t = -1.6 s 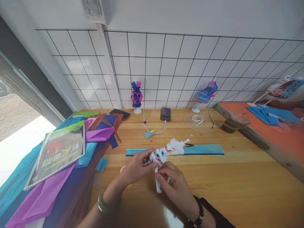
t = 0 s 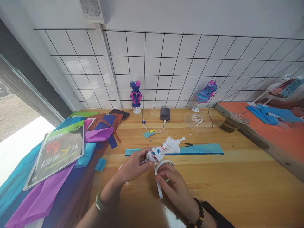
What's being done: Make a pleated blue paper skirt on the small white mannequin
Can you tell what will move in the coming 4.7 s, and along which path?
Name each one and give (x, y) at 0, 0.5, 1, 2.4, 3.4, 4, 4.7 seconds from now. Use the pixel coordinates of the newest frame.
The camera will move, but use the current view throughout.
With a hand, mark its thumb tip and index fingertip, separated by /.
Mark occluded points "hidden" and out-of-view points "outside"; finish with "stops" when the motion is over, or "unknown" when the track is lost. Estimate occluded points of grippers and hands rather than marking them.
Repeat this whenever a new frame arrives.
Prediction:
small white mannequin: (159, 153) (158, 152) (158, 151) (156, 150) (152, 147) stops
white tape roll: (165, 172) (165, 172) (165, 172) (160, 178) (168, 181) (165, 183) (163, 177)
left hand: (155, 162)/(157, 150) (155, 164)/(156, 150) (156, 166)/(155, 150) (151, 155)/(153, 151) (149, 156)/(150, 149) (152, 161)/(152, 152) (154, 163)/(152, 154)
right hand: (159, 176)/(159, 183) (159, 176)/(158, 183) (159, 176)/(159, 185) (160, 164)/(159, 171) (161, 169)/(161, 175) (159, 175)/(158, 176) (157, 178)/(158, 161)

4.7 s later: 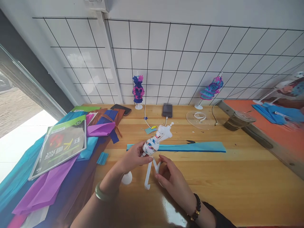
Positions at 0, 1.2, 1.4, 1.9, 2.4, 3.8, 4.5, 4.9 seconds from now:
yellow and black thread snips: (191, 141) (191, 141) (191, 141) (191, 141) (191, 141) (213, 132) (165, 155) (161, 155)
long blue paper strip: (176, 148) (176, 148) (176, 148) (176, 148) (176, 148) (161, 152) stops
right hand: (158, 173)/(159, 157) (154, 168)/(162, 180) (155, 169)/(160, 181) (198, 138)/(194, 137) (199, 143)/(197, 143) (210, 134)/(213, 138) (164, 158)/(168, 157) (160, 156)/(169, 159)

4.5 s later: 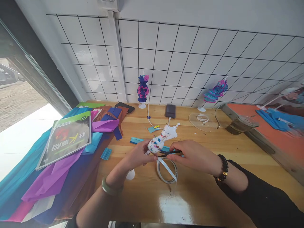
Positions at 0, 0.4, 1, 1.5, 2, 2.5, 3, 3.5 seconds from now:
small white mannequin: (158, 142) (158, 144) (159, 144) (158, 144) (158, 142) (158, 141) (155, 139) (152, 136)
white tape roll: (167, 170) (167, 170) (167, 170) (167, 170) (167, 170) (167, 171) (178, 184) (218, 132)
yellow and black thread snips: (171, 152) (168, 151) (167, 150) (167, 151) (170, 151) (175, 158) (178, 168) (230, 132)
left hand: (160, 159)/(158, 148) (160, 160)/(159, 149) (158, 161)/(159, 150) (159, 160)/(159, 149) (159, 160)/(159, 147) (157, 159)/(158, 146) (158, 156)/(156, 146) (156, 150)/(153, 142)
right hand: (168, 156)/(172, 156) (163, 154)/(172, 157) (164, 152)/(172, 154) (165, 152)/(172, 153) (168, 153)/(174, 154) (171, 162)/(174, 158) (176, 168)/(171, 167) (219, 135)/(224, 142)

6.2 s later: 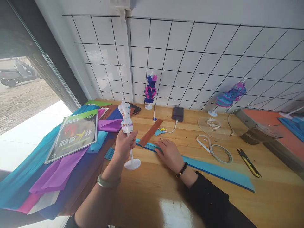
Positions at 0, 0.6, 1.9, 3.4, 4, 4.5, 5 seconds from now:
small white mannequin: (127, 124) (128, 124) (135, 125) (137, 126) (150, 133) (149, 133) (145, 131)
long blue paper strip: (189, 162) (195, 166) (196, 167) (198, 170) (212, 165) (222, 180) (213, 165)
left hand: (140, 131)/(132, 133) (141, 131)/(132, 133) (148, 136)/(139, 132) (149, 137)/(138, 135) (161, 146)/(152, 141) (160, 144)/(151, 139) (156, 142)/(148, 138)
right hand: (155, 149)/(155, 144) (167, 152)/(164, 151) (172, 153)/(169, 147) (235, 189)/(235, 191) (264, 171)/(260, 172) (171, 155)/(170, 140) (162, 142)/(157, 138)

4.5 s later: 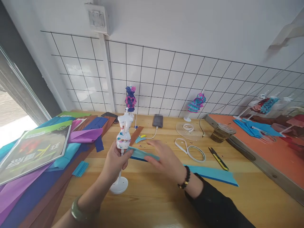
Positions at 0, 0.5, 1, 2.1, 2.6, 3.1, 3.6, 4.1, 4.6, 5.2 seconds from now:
long blue paper strip: (183, 168) (178, 161) (179, 160) (179, 165) (189, 168) (191, 169) (192, 169) (183, 163) (184, 163) (186, 165)
left hand: (135, 148)/(127, 145) (132, 147)/(124, 144) (134, 148)/(125, 144) (132, 147)/(125, 145) (134, 147)/(126, 146) (133, 147)/(125, 146) (135, 148)/(126, 146) (132, 144)/(127, 138) (129, 146)/(126, 150) (134, 150)/(130, 154)
right hand: (146, 158)/(145, 143) (138, 146)/(134, 143) (138, 146)/(134, 147) (137, 147)/(136, 150) (139, 143)/(139, 149) (139, 143)/(138, 147) (139, 144)/(138, 147) (137, 145)/(136, 147) (138, 145)/(136, 148) (137, 148)/(134, 152)

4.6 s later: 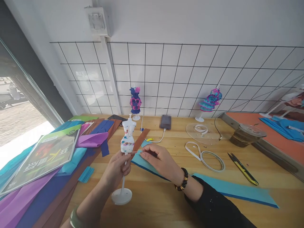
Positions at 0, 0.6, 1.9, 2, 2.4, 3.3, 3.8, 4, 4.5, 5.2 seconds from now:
small white mannequin: (128, 142) (132, 144) (132, 142) (132, 142) (133, 142) (137, 142) (138, 143) stops
long blue paper strip: (197, 177) (199, 180) (199, 181) (198, 181) (199, 181) (200, 183) stops
left hand: (133, 153)/(130, 157) (137, 158)/(134, 162) (129, 152)/(132, 156) (129, 152)/(132, 156) (131, 153)/(133, 158) (136, 154)/(133, 163) (137, 155)/(134, 164) stops
right hand: (141, 153)/(140, 156) (140, 156)/(137, 161) (138, 160)/(135, 163) (138, 160)/(135, 163) (138, 160)/(135, 163) (141, 155)/(140, 159) stops

